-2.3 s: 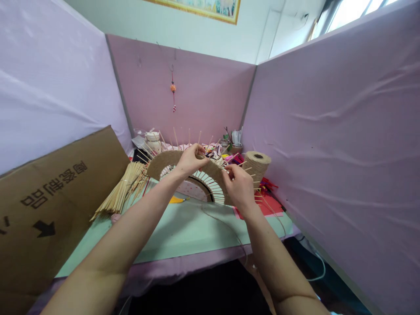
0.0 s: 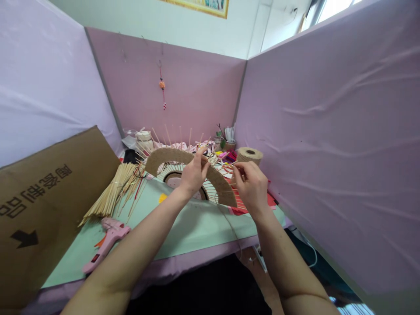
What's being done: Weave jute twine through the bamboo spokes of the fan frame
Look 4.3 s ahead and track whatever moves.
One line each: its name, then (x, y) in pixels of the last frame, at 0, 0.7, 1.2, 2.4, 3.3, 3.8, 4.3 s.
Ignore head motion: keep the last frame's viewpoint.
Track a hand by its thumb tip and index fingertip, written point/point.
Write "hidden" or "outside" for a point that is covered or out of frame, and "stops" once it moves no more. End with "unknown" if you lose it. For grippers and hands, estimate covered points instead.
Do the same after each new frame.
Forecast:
strand of jute twine: (233, 165) (226, 182) (221, 185) (249, 172) (225, 195) (225, 197) (225, 198)
left hand: (208, 163)/(207, 148) (209, 162)/(207, 148) (209, 169)/(214, 159) (222, 170)/(217, 165) (214, 171)/(217, 158) (224, 180)/(229, 156) (224, 181)/(227, 173)
right hand: (235, 167)/(232, 168) (227, 184)/(224, 186) (221, 189)/(218, 189) (252, 173)/(248, 173) (225, 200)/(221, 192) stops

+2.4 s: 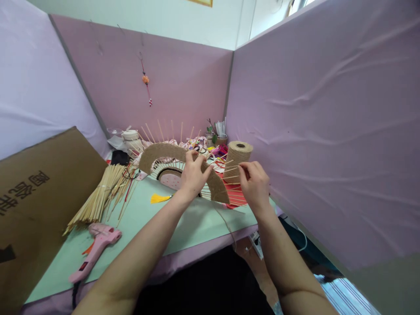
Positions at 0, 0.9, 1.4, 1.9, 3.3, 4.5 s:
strand of jute twine: (238, 166) (216, 190) (217, 192) (217, 194) (229, 198) (245, 186)
left hand: (212, 166)/(207, 161) (204, 167)/(206, 155) (215, 175)/(218, 151) (214, 177)/(217, 168) stops
right hand: (241, 167)/(238, 168) (217, 196)/(213, 188) (217, 197)/(213, 189) (218, 199)/(213, 190) (231, 199)/(228, 201) (246, 187)/(245, 189)

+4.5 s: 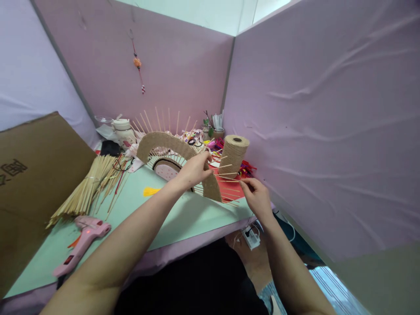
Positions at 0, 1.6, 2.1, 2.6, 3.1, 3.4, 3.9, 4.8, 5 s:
semicircular woven fan frame with bamboo spokes: (176, 161) (176, 141) (164, 130) (166, 132) (168, 136) stops
strand of jute twine: (240, 181) (218, 157) (210, 139) (212, 143) (243, 130) (245, 128) (245, 138) (215, 155) (215, 159)
left hand: (211, 170)/(212, 163) (195, 111)/(183, 110) (189, 117)/(192, 86) (193, 118)/(204, 103) (201, 127)/(207, 117) (203, 132)/(210, 123) (204, 132)/(209, 127) (185, 150)/(180, 147) (201, 164)/(212, 167)
right hand: (241, 181)/(239, 184) (217, 155)/(213, 153) (208, 136)/(205, 135) (211, 142)/(213, 135) (246, 135)/(241, 134) (249, 128)/(243, 132) (244, 144)/(240, 146) (212, 157)/(214, 171) (211, 159)/(214, 174)

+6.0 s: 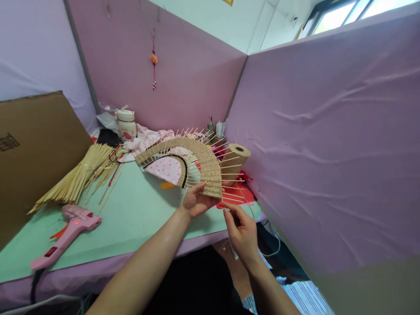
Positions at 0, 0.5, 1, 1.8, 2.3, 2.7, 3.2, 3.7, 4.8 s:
strand of jute twine: (224, 206) (240, 203) (240, 205) (212, 211) (229, 201) (219, 200) (229, 202) (221, 209) (221, 204)
left hand: (208, 183)/(218, 182) (209, 186)/(219, 183) (209, 184)/(219, 183) (208, 182)/(219, 181) (206, 182)/(214, 181) (218, 195)/(217, 191) (216, 195)/(219, 195) (209, 196)/(210, 197) (192, 231)/(194, 217)
right hand: (225, 210)/(220, 205) (242, 207)/(239, 204) (240, 205)/(238, 208) (214, 216)/(208, 216) (230, 200)/(227, 206) (216, 199)/(216, 205) (224, 193)/(226, 199) (221, 211)/(221, 217) (222, 203)/(219, 200)

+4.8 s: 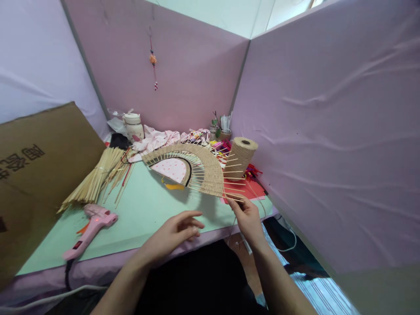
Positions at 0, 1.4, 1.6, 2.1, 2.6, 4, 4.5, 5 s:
pink hot glue gun: (94, 226) (194, 214) (198, 217) (199, 216) (200, 214) (202, 216) stops
left hand: (199, 226)/(202, 213) (199, 224)/(200, 224) (203, 224)/(203, 222) (204, 224)/(205, 220) (206, 224)/(206, 224) (206, 225)/(208, 215) (206, 225)/(207, 214) (206, 230)/(205, 227)

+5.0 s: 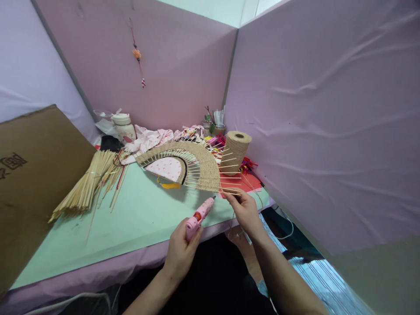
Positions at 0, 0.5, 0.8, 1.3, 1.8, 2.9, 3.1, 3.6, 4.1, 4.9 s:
strand of jute twine: (225, 193) (225, 197) (224, 197) (225, 195) (224, 198) (222, 197) (223, 198) (223, 200) (222, 203) (231, 201)
pink hot glue gun: (199, 216) (86, 242) (76, 234) (82, 231) stops
left hand: (203, 227)/(202, 224) (92, 251)/(90, 242) (85, 239)/(68, 238) (211, 187)/(214, 192) (216, 188)/(214, 190) (215, 190)/(213, 190) (215, 190)/(214, 193) (215, 193)/(214, 197) (214, 193)/(215, 198) (215, 196)/(217, 198)
right hand: (225, 192)/(221, 190) (224, 196)/(223, 193) (224, 196)/(223, 192) (225, 193)/(222, 190) (225, 198)/(224, 199) (219, 193)/(223, 200) (220, 192)/(225, 199) (217, 199)/(220, 202) (214, 202)/(211, 201) (227, 197)/(228, 198)

